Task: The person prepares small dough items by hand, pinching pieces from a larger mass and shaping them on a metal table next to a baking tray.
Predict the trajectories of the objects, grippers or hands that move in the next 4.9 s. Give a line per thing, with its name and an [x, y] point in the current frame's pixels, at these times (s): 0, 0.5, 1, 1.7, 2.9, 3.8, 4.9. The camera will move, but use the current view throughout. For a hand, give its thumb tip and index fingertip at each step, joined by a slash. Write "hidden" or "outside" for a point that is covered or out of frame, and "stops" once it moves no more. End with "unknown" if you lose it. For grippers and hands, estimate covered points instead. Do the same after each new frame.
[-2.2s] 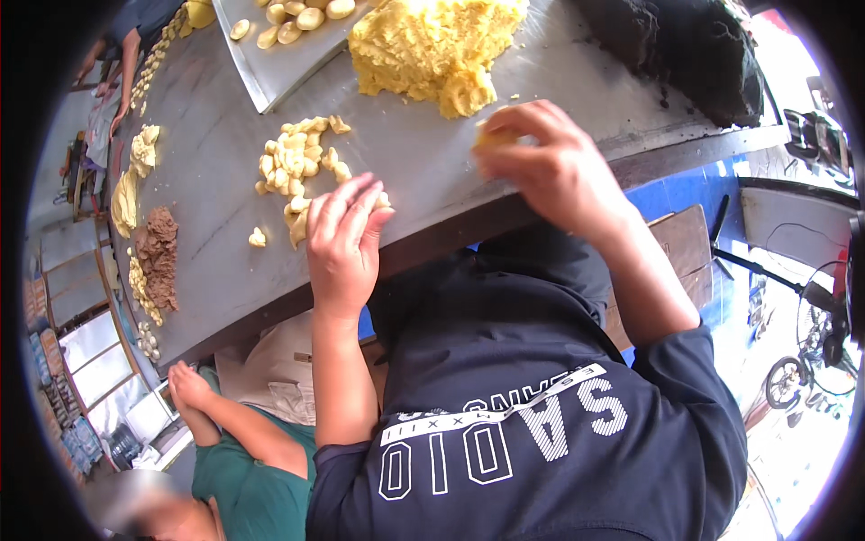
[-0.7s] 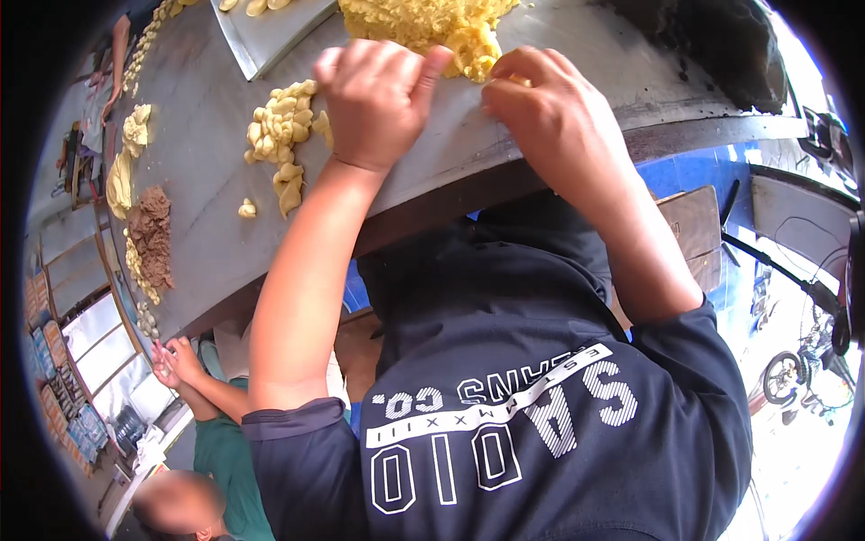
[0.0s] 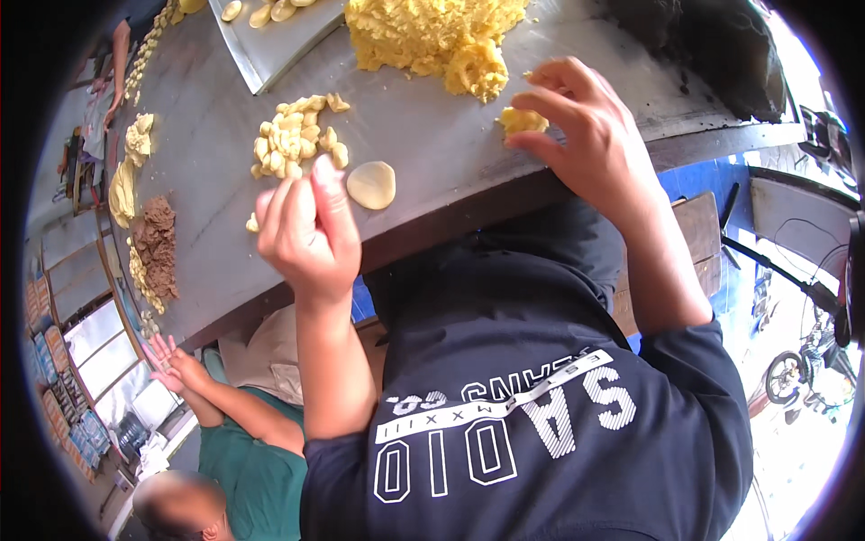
small pale dough piece: [372, 184] [373, 185] [382, 186] [391, 179] [417, 220] hidden [397, 199]
lump of yellow filling: [522, 123] [467, 132] [391, 187] [394, 177] hidden hidden hidden
left hand: [364, 161]/[348, 171] [357, 182]/[349, 168] [407, 177]/[393, 157] [443, 198]/[415, 174] [464, 235]/[425, 208] [381, 182]/[387, 201] [403, 204]/[389, 157]
right hand: [516, 133]/[511, 107] [482, 157]/[468, 132] [423, 199]/[402, 185] [465, 112]/[450, 100] [417, 204]/[408, 156] [410, 92]/[409, 83] [469, 129]/[458, 102]

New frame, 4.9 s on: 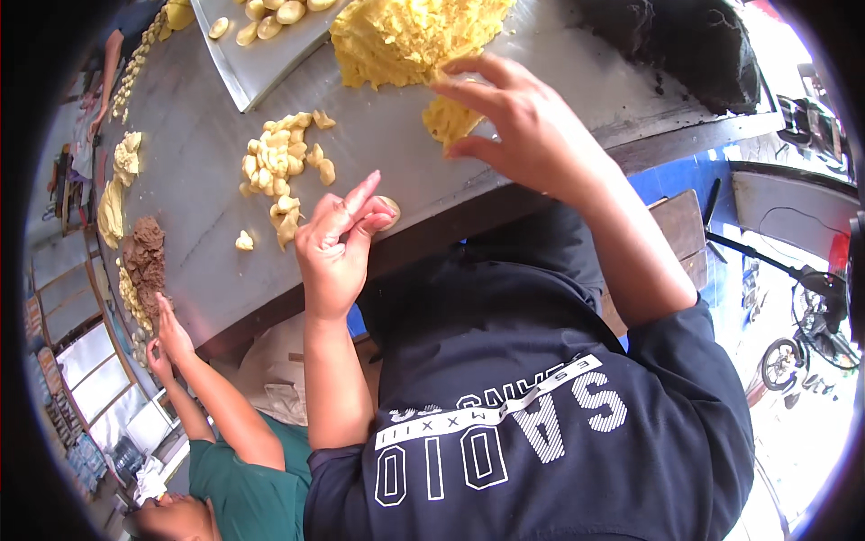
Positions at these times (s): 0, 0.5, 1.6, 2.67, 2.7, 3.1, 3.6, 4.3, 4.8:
small pale dough piece: hidden hidden hidden [280, 247] [280, 243] [317, 214] [408, 177] [370, 161] [391, 157]
lump of yellow filling: [450, 119] [494, 85] [451, 124] [488, 118] [488, 118] [488, 118] [488, 118] [488, 118] [471, 123]
left hand: [391, 216]/[377, 171] [388, 231]/[373, 200] [376, 155]/[366, 156] [285, 246]/[268, 241] [283, 246]/[265, 241] [320, 215]/[319, 192] [380, 180]/[391, 173] [319, 158]/[313, 144] [324, 145]/[319, 137]
right hand: [453, 142]/[442, 116] [502, 110]/[483, 91] [475, 142]/[458, 128] [328, 177]/[340, 155] [329, 177]/[339, 155] [440, 136]/[431, 116] [421, 190]/[413, 164] [387, 166]/[379, 143] [478, 145]/[475, 119]

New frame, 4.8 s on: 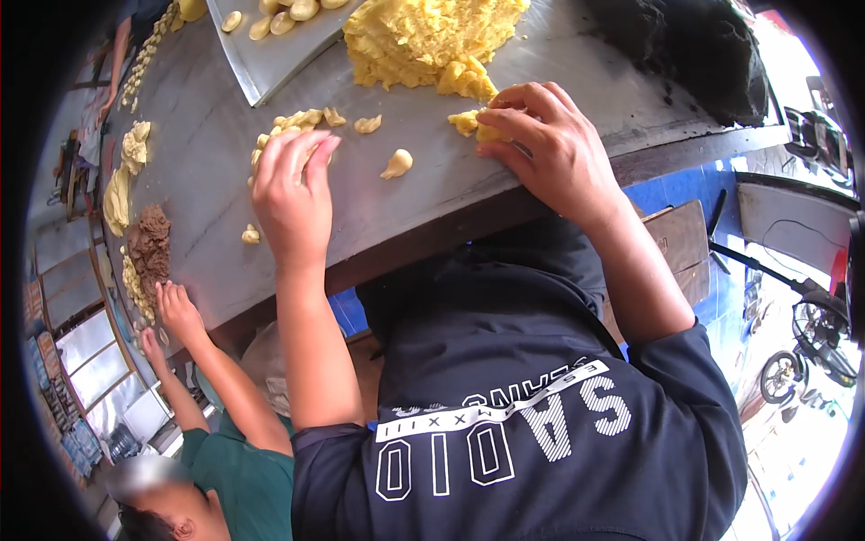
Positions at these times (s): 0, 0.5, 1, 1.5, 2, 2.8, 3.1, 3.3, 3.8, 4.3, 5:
small pale dough piece: [368, 123] [355, 158] [412, 208] [374, 200] [373, 199] [371, 197] [371, 199] [376, 199] [381, 192] [398, 171] [404, 184]
lump of yellow filling: [481, 126] [443, 117] [501, 118] [476, 109] [496, 126] [523, 128] [458, 151] [465, 159] [393, 194] [405, 173] [408, 182]
left hand: [335, 141]/[331, 133] [352, 166]/[353, 150] [402, 192]/[403, 172] [382, 207]/[376, 178] [420, 111]/[394, 114] [339, 116]/[348, 118] [353, 196]/[346, 193] [353, 194]/[351, 187] [383, 189]/[383, 161] [398, 197]/[378, 178] [377, 192]/[368, 186]
right hand: [488, 148]/[485, 122] [477, 133]/[465, 123] [510, 134]/[508, 114] [491, 141]/[499, 124] [503, 146]/[503, 127] [520, 137]/[526, 119] [483, 165]/[465, 151] [485, 172]/[474, 161] [414, 201]/[406, 186] [413, 177]/[410, 156] [416, 202]/[406, 179]

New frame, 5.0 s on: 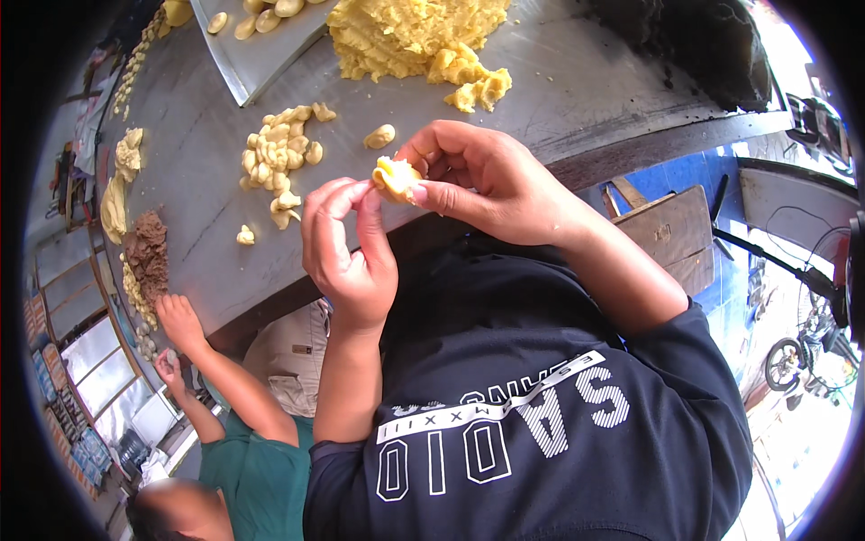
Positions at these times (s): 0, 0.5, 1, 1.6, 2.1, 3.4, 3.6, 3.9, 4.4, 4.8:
small pale dough piece: [396, 180] [399, 182] [397, 202] [394, 192] [362, 190] [403, 222] [412, 233] [384, 227] [334, 217] [355, 203]
lump of yellow filling: [400, 177] [403, 176] [399, 199] [395, 190] [370, 193] [404, 217] hidden hidden hidden hidden
left hand: [369, 189]/[360, 183] [365, 198]/[367, 150] [443, 208]/[410, 182] [411, 201]/[410, 182] [362, 179]/[381, 176] [469, 240]/[419, 210] [477, 257]/[425, 222] [425, 200]/[387, 201] [325, 204]/[353, 219] [347, 216]/[361, 231]
right hand: [409, 197]/[398, 174] [429, 206]/[409, 190] [430, 236]/[426, 229] [461, 129]/[445, 109] [491, 121]/[483, 107] [429, 218]/[426, 185] [418, 215]/[399, 165] [481, 122]/[475, 101] [492, 115]/[461, 104] [503, 119]/[476, 99]

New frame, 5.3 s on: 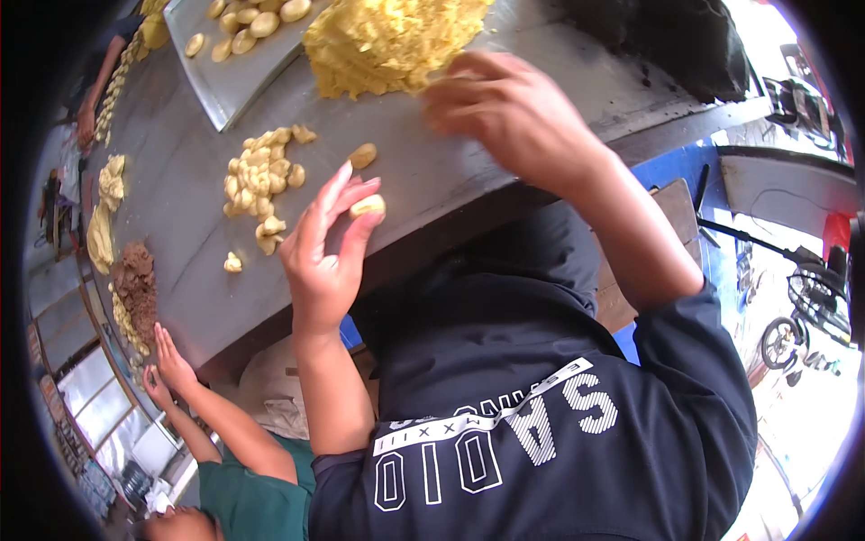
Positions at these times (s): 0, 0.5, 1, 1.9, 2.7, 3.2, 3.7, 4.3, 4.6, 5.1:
small pale dough piece: [362, 157] [362, 157] [362, 157] [362, 157] [349, 176] [365, 217] [365, 217] [365, 217] [355, 216] [358, 190]
small pale dough piece: [366, 207] [379, 211] [382, 220] [378, 221] hidden hidden hidden hidden hidden hidden
lump of yellow filling: [469, 109] [478, 106] [458, 123] [459, 126] [528, 87] [478, 97] [485, 100] [482, 121] [481, 132] [377, 191]
left hand: [374, 209]/[360, 177] [392, 228]/[360, 158] [386, 222]/[369, 180] [371, 175]/[358, 182] [357, 186]/[347, 173] [362, 218]/[353, 187] [381, 113]/[351, 127] [348, 104]/[360, 119] [341, 210]/[329, 205] [332, 195]/[327, 168]
right hand: [464, 131]/[450, 117] [488, 135]/[475, 121] [477, 136]/[455, 124] [483, 140]/[459, 127] [525, 110]/[521, 96] [477, 127]/[474, 108] [488, 139]/[483, 134] [465, 134]/[463, 112] [482, 147]/[480, 121] [411, 204]/[403, 186]

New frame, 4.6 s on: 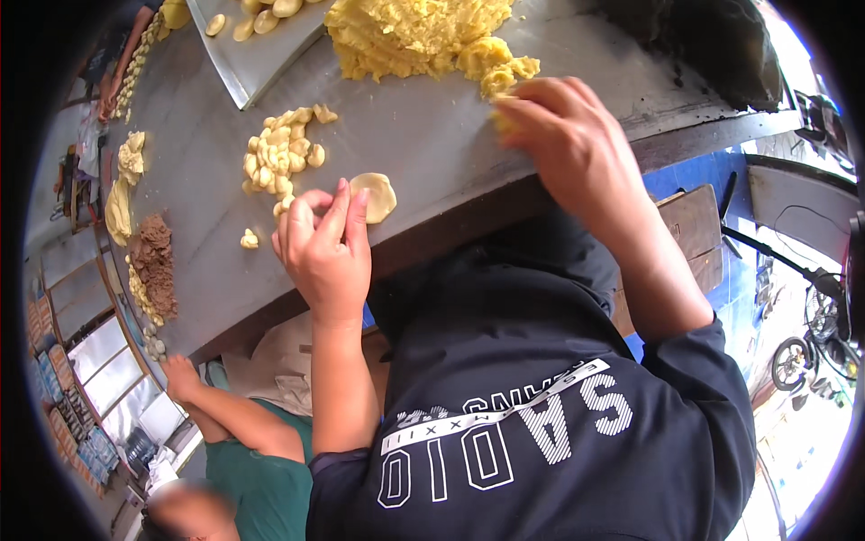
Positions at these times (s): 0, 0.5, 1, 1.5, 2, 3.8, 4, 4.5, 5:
small pale dough piece: [372, 197] [373, 172] [381, 194] [401, 221] [382, 187] [399, 213] [411, 221] [314, 222] [336, 217]
lump of yellow filling: [504, 119] [393, 174] [391, 195] [405, 223] [385, 189] hidden hidden hidden hidden
left hand: [359, 191]/[347, 185] [348, 176]/[345, 148] [396, 182]/[378, 147] [466, 240]/[421, 201] [358, 166]/[402, 174] [448, 215]/[419, 197] [465, 229]/[436, 205] [344, 225]/[349, 226] [391, 235]/[359, 219]
right hand: [505, 135]/[503, 108] [428, 189]/[421, 170] [421, 204]/[405, 191] [425, 204]/[400, 171] [517, 112]/[512, 109] [408, 209]/[387, 169] [422, 189]/[406, 154] [487, 93]/[478, 73] [382, 109]/[368, 94]

